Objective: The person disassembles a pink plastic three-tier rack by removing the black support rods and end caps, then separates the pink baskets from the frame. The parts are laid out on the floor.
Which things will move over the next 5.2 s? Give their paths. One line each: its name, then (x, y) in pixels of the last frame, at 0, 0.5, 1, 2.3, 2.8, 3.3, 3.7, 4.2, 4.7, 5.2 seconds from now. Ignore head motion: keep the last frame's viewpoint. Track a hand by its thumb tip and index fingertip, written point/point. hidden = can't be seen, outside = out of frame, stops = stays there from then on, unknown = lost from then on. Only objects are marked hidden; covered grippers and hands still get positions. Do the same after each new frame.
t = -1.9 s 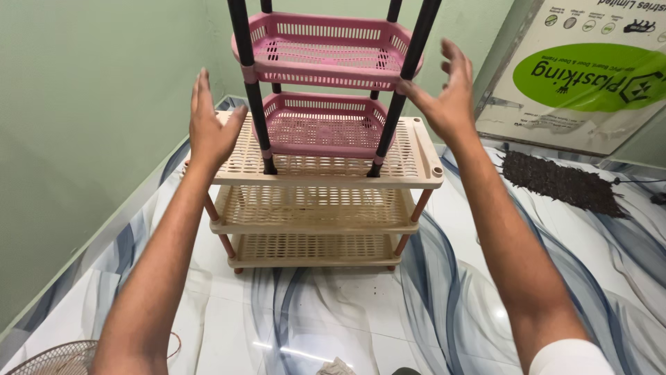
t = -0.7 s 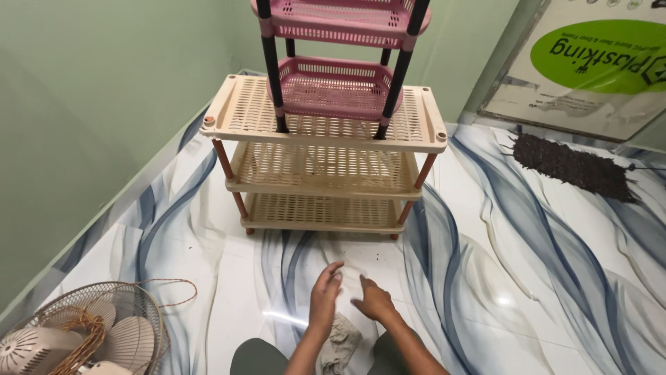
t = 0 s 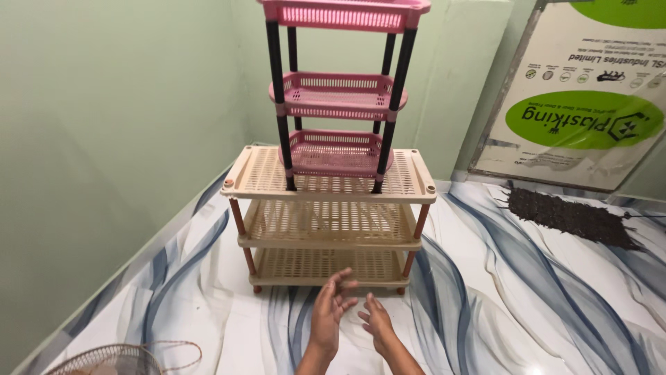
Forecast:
pink three-tier plastic rack: (337, 100) (337, 100) (337, 100) (329, 99) (332, 90) (340, 135) (341, 276) (334, 290) (330, 289) (439, 296)
crumpled off-white cloth: outside outside outside (371, 162) (360, 146) (377, 220) outside (367, 353) (357, 325) (456, 360)
short black end cap: (290, 183) (290, 183) (290, 183) (293, 176) hidden hidden hidden hidden outside hidden
short black end cap: (378, 186) (378, 186) (378, 186) (367, 180) (374, 211) (383, 248) (379, 372) (373, 367) (412, 374) outside
left hand: (331, 287)/(346, 277) (324, 297)/(339, 290) (301, 332)/(304, 331) (289, 165)/(278, 155) (294, 152)/(286, 138) (280, 212)/(273, 194) (285, 347)/(283, 328) (294, 356)/(290, 338) (292, 342)/(286, 332) (377, 326)/(376, 312)
right hand: (365, 293)/(361, 292) (334, 316)/(340, 292) (330, 359)/(341, 343) (392, 170)/(397, 151) (378, 158)/(380, 145) (407, 233)/(408, 212) (389, 357)/(392, 340) (374, 349)/(380, 334) (369, 333)/(375, 322) (463, 365)/(471, 362)

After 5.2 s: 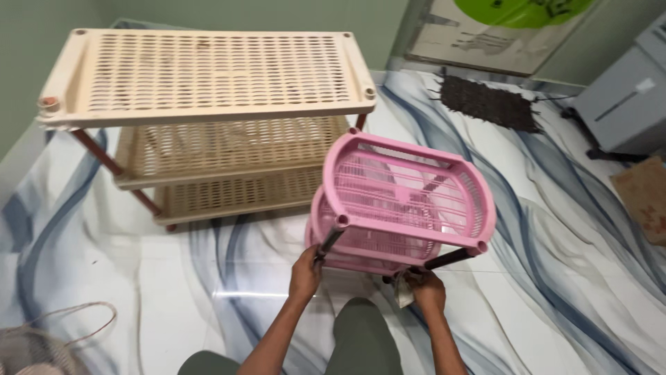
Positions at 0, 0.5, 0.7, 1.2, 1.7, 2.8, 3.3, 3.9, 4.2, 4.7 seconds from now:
pink three-tier plastic rack: (385, 217) (433, 202) (430, 198) (425, 196) (432, 193) stops
crumpled off-white cloth: (405, 290) (441, 265) (436, 262) (435, 264) (421, 283) (265, 292) (321, 260) (334, 163) (318, 144) (317, 142)
short black end cap: (388, 278) (423, 269) (420, 265) stops
left hand: (319, 258)/(317, 244) (372, 222)/(379, 209) (375, 215)/(377, 202) (376, 221)/(368, 200) (355, 238)/(349, 226) (189, 348)/(183, 331) outside (215, 198)/(203, 154) (185, 155)/(170, 115) (178, 158)/(170, 113)
right hand: (406, 275)/(413, 270) (445, 253)/(455, 253) (441, 251)/(452, 249) (437, 253)/(449, 246) (429, 263)/(426, 265) (268, 293)/(271, 286) (330, 259)/(337, 249) (330, 167)/(324, 124) (318, 132)/(317, 112) (316, 133)/(315, 107)

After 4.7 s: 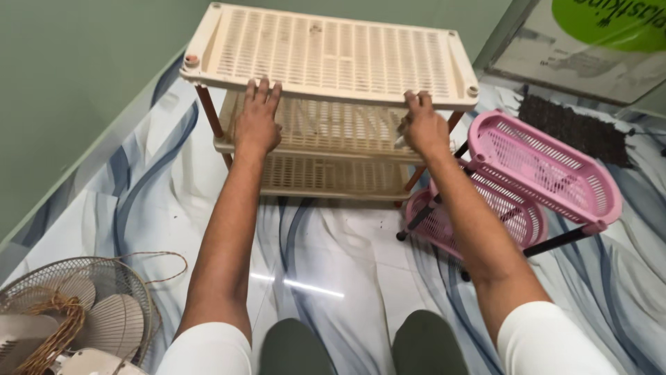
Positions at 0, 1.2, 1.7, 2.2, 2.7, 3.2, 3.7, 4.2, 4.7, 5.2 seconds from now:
pink three-tier plastic rack: (505, 203) (505, 203) (505, 203) (505, 203) (505, 203) (505, 203) (491, 214) (500, 234) (417, 242) (346, 247)
crumpled off-white cloth: (403, 132) (397, 101) (386, 86) (393, 189) outside (482, 341) (468, 291) (432, 334) outside outside
short black end cap: (405, 233) (405, 233) (405, 233) (405, 233) (405, 233) (405, 233) (405, 245) (409, 285) (372, 318) (375, 317)
short black end cap: (466, 275) (466, 275) (466, 275) (466, 275) (466, 275) (466, 275) (477, 286) (492, 322) (460, 316) (442, 278)
left hand: (275, 129)/(277, 86) (279, 96)/(275, 77) (287, 107)/(275, 91) (296, 135)/(279, 111) (423, 324)/(417, 278) (430, 276)/(417, 252) (444, 227)/(442, 216) (468, 264)/(461, 264) (398, 320)/(393, 321) (350, 325)/(354, 329)
right hand: (404, 123)/(407, 98) (394, 103)/(399, 98) (392, 110)/(394, 102) (405, 150)/(420, 134) (511, 313)/(483, 297) (484, 290)/(478, 281) (451, 279)/(443, 275) (407, 298)/(409, 290) (379, 356)/(376, 342) (380, 364)/(374, 349)

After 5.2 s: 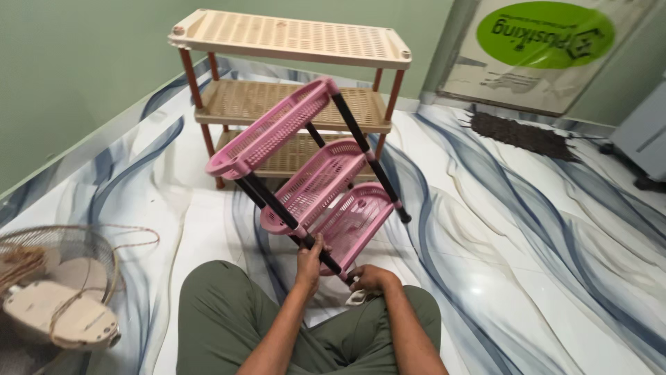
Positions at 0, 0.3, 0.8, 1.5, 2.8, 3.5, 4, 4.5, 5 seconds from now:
pink three-tier plastic rack: (315, 187) (267, 201) (271, 211) (269, 211) (262, 198) (261, 201) (261, 202) (262, 203) (260, 208)
crumpled off-white cloth: (359, 295) (359, 262) (388, 247) (387, 276) stops
short black end cap: (351, 281) (354, 254) (359, 246) (362, 263) (348, 250) (348, 248) (350, 247) (367, 232) (371, 230)
short black end cap: (403, 214) (357, 168) (347, 169) (347, 173) (340, 167) stops
left hand: (318, 235)/(323, 243) (288, 231)/(294, 235) (285, 223)/(292, 226) (330, 238)/(326, 219) (332, 235)/(330, 221) (331, 236)/(330, 222) (331, 234)/(328, 221) (334, 234)/(330, 216) (346, 240)/(344, 228)
right hand: (351, 290)/(346, 282) (356, 255)/(352, 249) (391, 238)/(389, 239) (367, 226)/(361, 244) (355, 227)/(351, 232) (354, 231)/(353, 228) (358, 231)/(356, 230) (371, 228)/(372, 223) (375, 227)/(365, 227)

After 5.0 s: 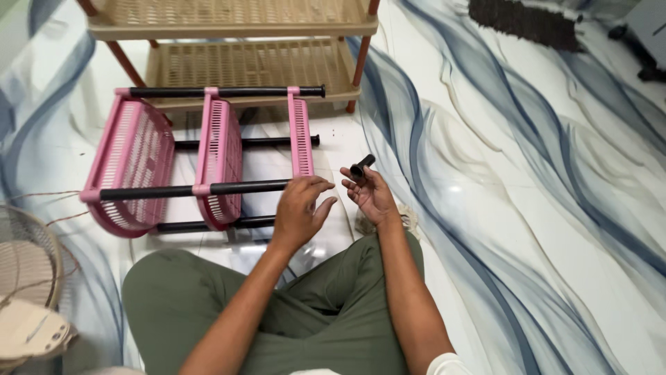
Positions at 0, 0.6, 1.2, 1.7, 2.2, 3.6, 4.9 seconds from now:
pink three-tier plastic rack: (219, 158) (219, 154) (219, 154) (219, 154) (219, 154) (211, 145) (214, 148)
crumpled off-white cloth: (387, 221) (387, 221) (387, 221) (414, 217) (394, 171) stops
short black end cap: (361, 168) (357, 179) (412, 178) (427, 197) (429, 201) (422, 195) (422, 195)
short black end cap: (313, 92) (313, 92) (313, 92) (313, 92) (313, 92) (327, 91) (342, 159)
left hand: (335, 199)/(330, 184) (343, 191)/(350, 190) (352, 209)/(352, 206) (408, 232)/(408, 241) (398, 178)/(401, 179) (299, 155)/(296, 132) (296, 148)/(305, 145)
right hand: (367, 167)/(355, 167) (353, 190)/(362, 176) (410, 178)/(419, 173) (425, 192)/(435, 192) (427, 200)/(445, 192) (288, 185)/(312, 162) (342, 164)/(347, 141)

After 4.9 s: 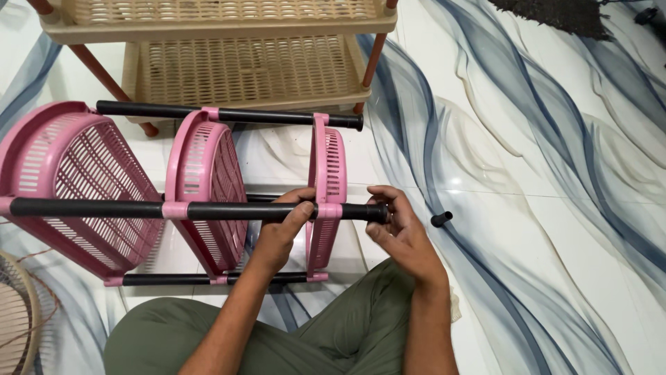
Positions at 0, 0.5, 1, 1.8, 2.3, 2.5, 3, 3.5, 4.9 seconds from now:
pink three-tier plastic rack: (206, 193) (202, 194) (205, 192) (200, 192) (202, 192) (205, 196) (227, 193) (237, 193) (209, 200)
short black end cap: (366, 213) (391, 204) (395, 191) (455, 202) (456, 221) (451, 228) stops
left hand: (310, 205)/(319, 195) (332, 218)/(330, 208) (334, 214)/(333, 207) (330, 215)/(327, 203) (335, 223)/(334, 208) (335, 226)/(326, 192) (348, 243)/(341, 198) (356, 243)/(317, 218) (314, 228)/(312, 207)
right hand: (370, 227)/(374, 194) (395, 219)/(402, 203) (403, 192)/(387, 176) (446, 202)/(457, 190) (447, 225)/(464, 217) (468, 199)/(488, 194) (385, 114)/(367, 140) (384, 138)/(374, 143) (348, 198)/(340, 214)

